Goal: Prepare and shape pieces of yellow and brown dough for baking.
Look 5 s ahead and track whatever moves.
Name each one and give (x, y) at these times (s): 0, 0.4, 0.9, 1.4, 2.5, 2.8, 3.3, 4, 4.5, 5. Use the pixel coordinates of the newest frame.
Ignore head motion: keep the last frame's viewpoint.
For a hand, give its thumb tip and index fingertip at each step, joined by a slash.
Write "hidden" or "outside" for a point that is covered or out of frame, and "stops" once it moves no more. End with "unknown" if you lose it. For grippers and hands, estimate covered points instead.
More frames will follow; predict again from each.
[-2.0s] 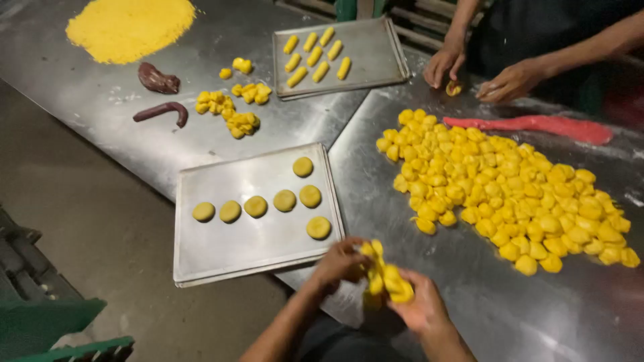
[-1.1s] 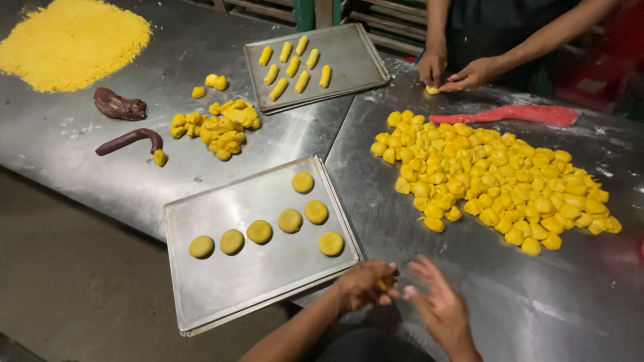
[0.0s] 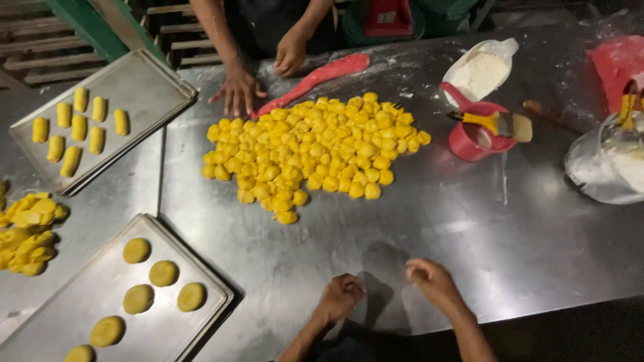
large clump of yellow dough pieces: hidden hidden (338, 180) (356, 177) (327, 250) (288, 303) (112, 323) outside (41, 212) (57, 216)
left hand: (365, 292)/(363, 289) (368, 271)/(370, 270) (326, 214)/(338, 219) (337, 181)/(336, 182) (281, 270)/(283, 268) (222, 333)/(231, 320) outside outside outside outside
right hand: (412, 271)/(407, 264) (396, 138)/(407, 130) (362, 137)/(365, 129) (371, 163)/(371, 149) (335, 271)/(318, 240) (275, 326)/(267, 293) outside/(59, 326) outside outside outside

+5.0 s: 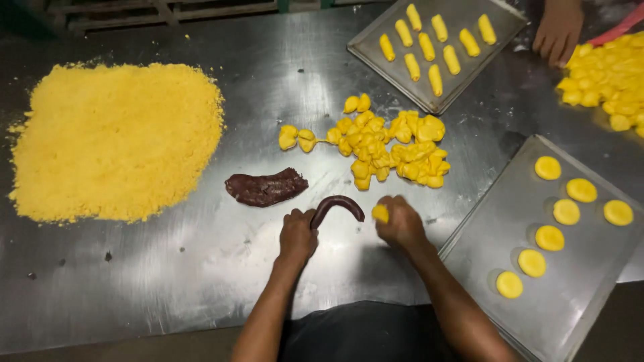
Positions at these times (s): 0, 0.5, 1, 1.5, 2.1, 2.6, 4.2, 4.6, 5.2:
brown dough rope: (330, 202) (329, 225) (354, 241) (357, 245) (344, 237) (364, 233) stops
yellow dough piece: hidden hidden hidden hidden (317, 298) (388, 254) (482, 294) (437, 272) (428, 277)
left hand: (314, 230)/(309, 206) (291, 240)/(302, 227) (337, 244)/(329, 228) (360, 165)/(351, 165) (313, 298)/(304, 286) (380, 257)/(390, 248) unknown
right hand: (378, 216)/(379, 201) (359, 236)/(357, 220) (379, 246)/(378, 233) (396, 262)/(393, 253) (393, 235)/(393, 227) (420, 253)/(419, 246) (455, 290)/(460, 276) (429, 280)/(427, 267) (409, 228)/(437, 211)

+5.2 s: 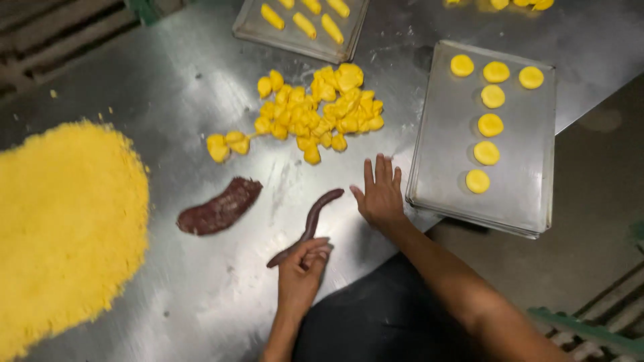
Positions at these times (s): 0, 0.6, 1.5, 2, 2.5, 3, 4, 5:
yellow dough piece: (383, 225) (381, 232) (529, 105) (532, 116) stops
yellow dough piece: (339, 143) (344, 138) (361, 216) (291, 233) (292, 246) (372, 207) (375, 217) hidden
left hand: (321, 251)/(326, 238) (356, 138)/(340, 128) (365, 213)/(354, 210) (292, 234)/(282, 222) (293, 242)/(294, 237) (389, 223)/(367, 200) (375, 237)/(359, 207) (331, 191)/(324, 180)
right hand: (354, 188)/(371, 161) (391, 231)/(388, 226) (517, 119)/(529, 101) (363, 195)/(359, 177) (332, 204)/(330, 196) (391, 208)/(377, 206) (373, 229)/(364, 208) (353, 186)/(371, 160)

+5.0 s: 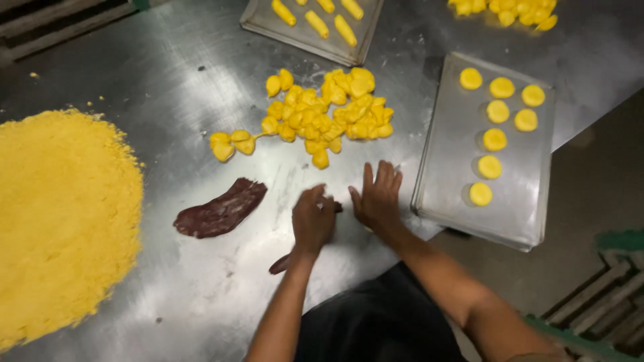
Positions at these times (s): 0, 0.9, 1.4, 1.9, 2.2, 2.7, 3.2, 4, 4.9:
brown dough rope: (284, 262) (284, 262) (284, 262) (308, 226) (306, 231) (303, 239) stops
yellow dough piece: (320, 159) (341, 229) (306, 234) (259, 284) (268, 262) (368, 212) (383, 216) (370, 215) (382, 208)
yellow dough piece: hidden hidden hidden hidden hidden hidden hidden (211, 131) (226, 101)
left hand: (331, 198)/(323, 186) (334, 234)/(328, 227) (301, 242)/(293, 227) (260, 284)/(255, 270) (267, 254)/(270, 250) (381, 230)/(360, 201) (369, 216)/(363, 210) (348, 230)/(347, 204) (215, 104)/(216, 101)
right hand: (351, 191)/(369, 166) (466, 108)/(467, 95) (427, 125)/(422, 117) (328, 208)/(325, 197) (326, 212)/(324, 207) (383, 214)/(370, 208) (387, 224)/(371, 204) (375, 214)/(373, 211) (374, 192)/(380, 180)

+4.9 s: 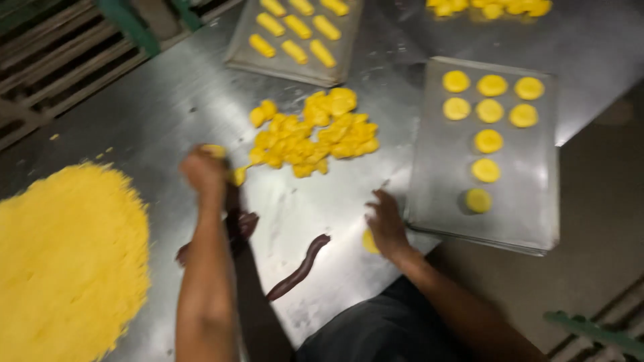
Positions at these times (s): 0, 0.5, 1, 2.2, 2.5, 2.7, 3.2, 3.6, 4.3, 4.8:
yellow dough piece: (370, 240) (531, 157) (521, 143) (516, 150) stops
yellow dough piece: (212, 152) (394, 228) (343, 252) (313, 267) (353, 261) (358, 249) (378, 239) (356, 252) (359, 254) (361, 256)
left hand: (204, 156)/(205, 152) (373, 229)/(379, 224) (339, 255)/(333, 247) (334, 286)/(320, 251) (362, 276)/(354, 250) (357, 249)/(354, 242) (378, 258)/(367, 235) (340, 275)/(331, 252) (270, 250)/(267, 236) (242, 187)/(238, 179)
right hand: (365, 221)/(368, 208) (523, 166)/(526, 155) (505, 168)/(509, 156) (344, 277)/(334, 259) (362, 260)/(360, 244) (368, 250)/(361, 235) (386, 250)/(371, 232) (366, 249)/(355, 245) (333, 228)/(344, 196) (366, 255)/(365, 239)

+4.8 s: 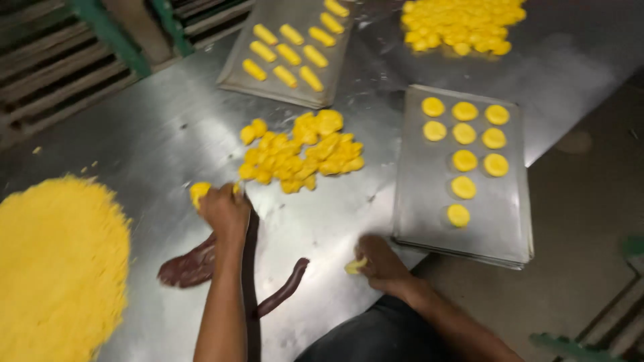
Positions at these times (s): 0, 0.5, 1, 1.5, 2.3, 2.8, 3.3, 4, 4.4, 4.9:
yellow dough piece: (355, 265) (437, 167) (442, 159) stops
yellow dough piece: hidden (387, 280) outside (276, 323) (326, 267) (380, 254) (383, 257) hidden hidden (498, 230)
yellow dough piece: hidden (396, 255) (345, 217) (336, 204) (336, 204) (336, 204) (336, 204) (336, 204) (336, 204) (347, 209)
left hand: (238, 192)/(235, 184) (381, 278)/(386, 269) outside/(370, 349) (279, 328)/(264, 305) (337, 292)/(329, 259) (376, 262)/(372, 246) (385, 283)/(367, 244) (306, 297)/(305, 271) (337, 251)/(336, 235) (352, 208)/(343, 207)
right hand: (360, 266)/(359, 250) (437, 181)/(440, 161) (361, 223)/(351, 207) (314, 274)/(305, 263) (344, 276)/(338, 265) (389, 264)/(380, 242) (382, 266)/(375, 252) (345, 229)/(356, 202) (345, 234)/(360, 206) (497, 230)/(494, 223)

